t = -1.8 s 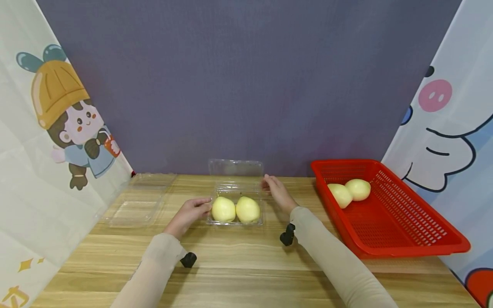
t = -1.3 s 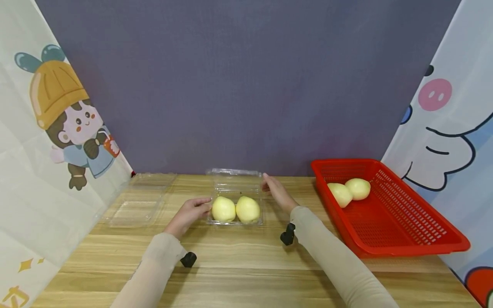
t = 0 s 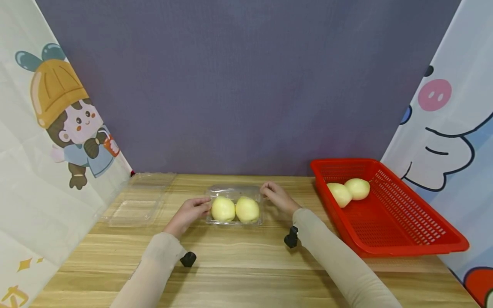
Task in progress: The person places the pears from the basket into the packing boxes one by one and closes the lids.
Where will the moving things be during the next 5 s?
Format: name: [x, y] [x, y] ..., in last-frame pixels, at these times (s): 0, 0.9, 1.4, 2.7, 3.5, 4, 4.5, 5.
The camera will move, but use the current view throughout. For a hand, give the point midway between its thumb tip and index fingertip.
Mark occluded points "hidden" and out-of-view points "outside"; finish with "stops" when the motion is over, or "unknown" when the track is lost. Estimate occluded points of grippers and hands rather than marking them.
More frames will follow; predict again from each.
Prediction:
left hand: [211, 204] [210, 203] [208, 203] [209, 213] stops
right hand: [263, 192] [263, 196] [263, 197] [262, 197] [263, 196] [263, 205] [264, 214] [260, 223]

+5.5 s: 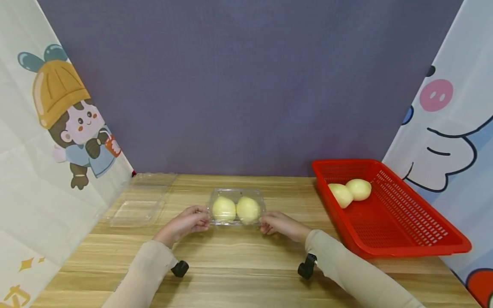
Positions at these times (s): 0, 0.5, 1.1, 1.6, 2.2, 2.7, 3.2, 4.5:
left hand: [210, 216] [210, 216] [210, 217] [210, 216] [210, 213] [219, 205] stops
right hand: [261, 224] [262, 225] [262, 226] [262, 226] [262, 226] [262, 227] [262, 226] [254, 205]

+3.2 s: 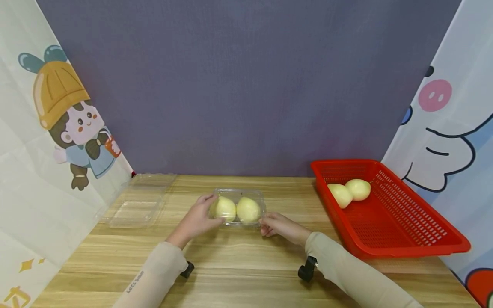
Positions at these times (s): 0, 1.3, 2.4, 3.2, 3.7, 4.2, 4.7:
clear plastic clamshell box: [236, 208] [236, 208] [236, 208] [251, 205] [257, 204] [267, 202] [271, 201]
pale yellow pear: [248, 210] [248, 210] [248, 209] [261, 207] [268, 206] [278, 205] [281, 204]
pale yellow pear: [225, 210] [225, 210] [225, 209] [239, 207] [246, 206] [256, 205] [260, 204]
left hand: [222, 208] [222, 208] [220, 209] [236, 206] [243, 205] [252, 204] [257, 202]
right hand: [262, 226] [254, 206] [250, 214] [265, 211] [273, 210] [283, 209] [288, 207]

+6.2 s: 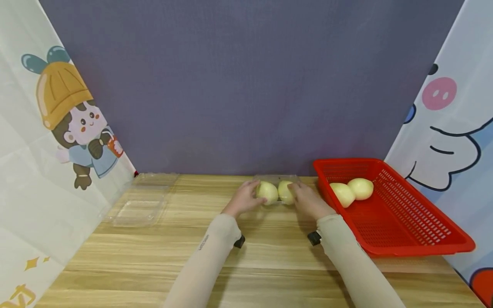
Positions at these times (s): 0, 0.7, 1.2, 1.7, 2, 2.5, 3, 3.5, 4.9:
right hand: [294, 192] [294, 187] [295, 185] [295, 185] [295, 185] [293, 187] [284, 190] [275, 192] [238, 203]

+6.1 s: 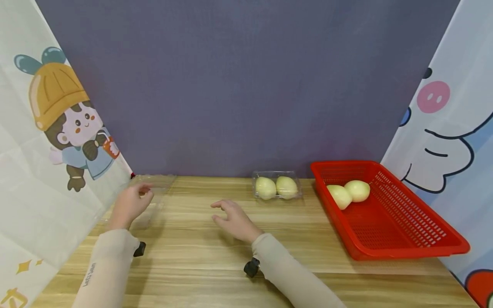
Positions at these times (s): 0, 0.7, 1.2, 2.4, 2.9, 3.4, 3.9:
clear plastic clamshell box: [143, 205] [143, 205] [143, 205] [140, 203] [148, 204] [156, 204] [164, 204]
left hand: [151, 189] [124, 191] [104, 201] [106, 209] unknown
right hand: [212, 212] [205, 216] [203, 216] [205, 214] [205, 214] [202, 211] [200, 209]

